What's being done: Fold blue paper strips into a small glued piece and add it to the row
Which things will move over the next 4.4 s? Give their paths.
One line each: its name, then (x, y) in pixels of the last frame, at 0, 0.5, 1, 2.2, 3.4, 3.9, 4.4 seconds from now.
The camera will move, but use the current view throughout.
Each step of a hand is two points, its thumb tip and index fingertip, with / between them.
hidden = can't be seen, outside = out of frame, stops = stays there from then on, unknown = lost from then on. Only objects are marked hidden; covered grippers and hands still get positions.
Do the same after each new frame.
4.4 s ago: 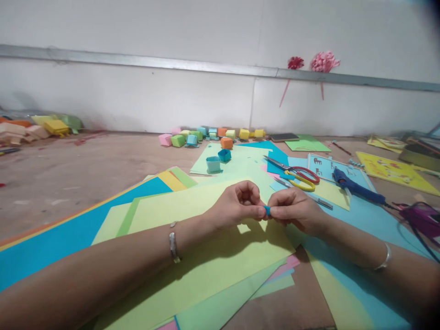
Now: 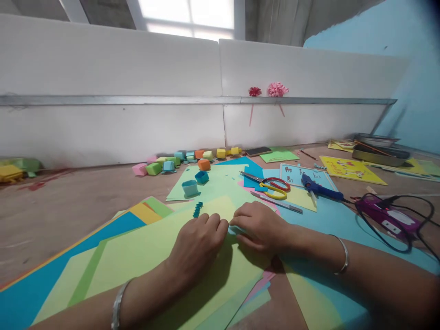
narrow light blue paper strip: (232, 229) (229, 238) (239, 235) (254, 246) (251, 221) (233, 236) hidden
wider light blue paper strip: hidden hidden hidden hidden (290, 228) (275, 264) (281, 276)
left hand: (205, 229)/(216, 237) (211, 248)/(215, 259) (211, 248)/(214, 258) (218, 249)/(219, 259) (243, 233)/(242, 242) (210, 247)/(205, 264) unknown
right hand: (238, 231)/(234, 226) (243, 228)/(248, 235) (254, 215)/(255, 219) (274, 190)/(277, 184) (322, 216)/(320, 217) (302, 243)/(302, 248) (310, 242)/(302, 233)

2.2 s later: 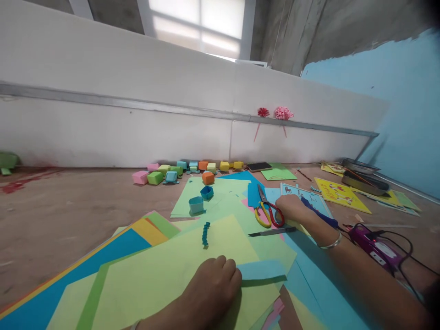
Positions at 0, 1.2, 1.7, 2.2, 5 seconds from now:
narrow light blue paper strip: (258, 270) (257, 244) (240, 261) hidden (245, 271)
wider light blue paper strip: hidden (299, 259) (286, 296) (291, 308) hidden
left hand: (227, 275)/(229, 287) (251, 259)/(249, 268) (221, 275)/(216, 294) unknown
right hand: (276, 210)/(278, 204) (329, 252)/(325, 249) (311, 276)/(309, 279) (318, 276)/(307, 263) unknown

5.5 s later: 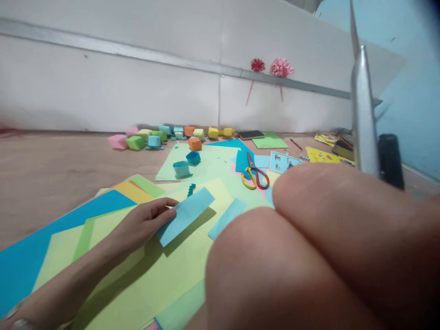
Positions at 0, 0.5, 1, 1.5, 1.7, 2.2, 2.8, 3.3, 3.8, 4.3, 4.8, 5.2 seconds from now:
wider light blue paper strip: hidden (192, 219) (194, 221) (195, 222) (198, 224) (201, 206) (204, 211) (208, 231) stops
grey metal craft knife: hidden hidden (249, 209) (267, 201) (271, 204) (280, 209) stops

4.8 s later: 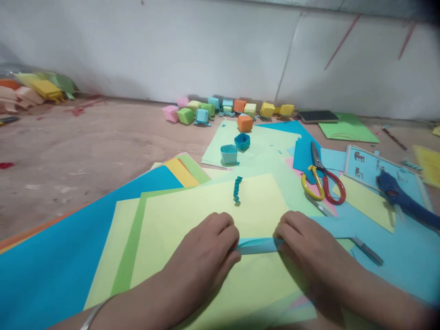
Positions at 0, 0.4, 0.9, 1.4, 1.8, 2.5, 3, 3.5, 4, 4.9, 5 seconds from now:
wider light blue paper strip: (258, 245) (258, 249) (258, 247) (257, 235) (256, 236) (259, 243) (254, 243) stops
left hand: (232, 248)/(232, 252) (241, 250)/(240, 254) (239, 245)/(238, 255) (228, 236)/(226, 246) (229, 236)/(226, 245) (236, 239)/(232, 250) (231, 241)/(229, 248) (232, 238)/(230, 247) (254, 275)/(257, 252) (242, 287)/(235, 250) (241, 289)/(234, 250)
right hand: (286, 236)/(284, 246) (282, 245)/(268, 238) (279, 240)/(277, 251) (288, 225)/(285, 235) (281, 240)/(273, 228) (282, 234)/(280, 247) (278, 236)/(279, 254) (284, 248)/(275, 250) (280, 250)/(277, 259) (285, 249)/(275, 251) (287, 250)/(276, 254)

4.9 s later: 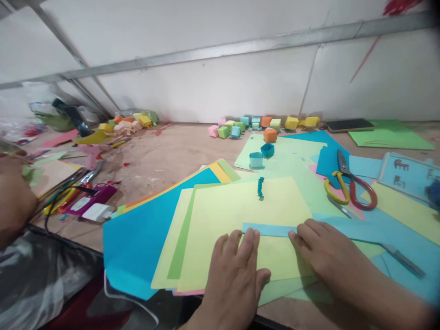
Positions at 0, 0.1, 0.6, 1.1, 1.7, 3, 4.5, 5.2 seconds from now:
wider light blue paper strip: (273, 230) (273, 230) (273, 231) (274, 231) (270, 226) (271, 244) (293, 205) (294, 204)
left hand: (264, 263)/(259, 234) (263, 263)/(258, 234) (254, 265)/(252, 235) (257, 266)/(252, 234) (247, 244)/(239, 207) (291, 252)/(286, 238) (298, 205)/(296, 214) (259, 161)/(252, 169)
right hand: (304, 240)/(294, 242) (305, 241)/(295, 244) (308, 246)/(297, 249) (318, 244)/(309, 251) (302, 228)/(298, 240) (286, 255)/(307, 276) (304, 228)/(332, 240) (298, 223)/(316, 239)

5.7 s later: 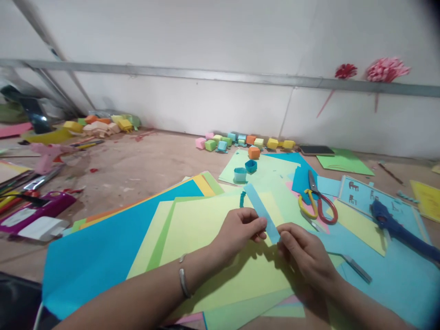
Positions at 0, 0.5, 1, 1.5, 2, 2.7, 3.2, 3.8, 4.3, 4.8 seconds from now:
wider light blue paper strip: (263, 214) (259, 215) (263, 216) (264, 220) (268, 227) (264, 243) (265, 245) stops
left hand: (273, 220)/(266, 228) (269, 222)/(266, 225) (267, 221)/(263, 208) (270, 221)/(261, 207) (255, 216)/(254, 214) (252, 232)/(250, 239) (244, 233)/(244, 245) (247, 240)/(245, 253) (247, 243)/(245, 255) (251, 244)/(247, 256)
right hand: (280, 230)/(276, 241) (276, 239)/(274, 230) (280, 226)/(273, 229) (285, 222)/(281, 227) (287, 224)/(283, 230) (278, 235)/(276, 243) (283, 235)/(280, 251) (282, 242)/(283, 260) stops

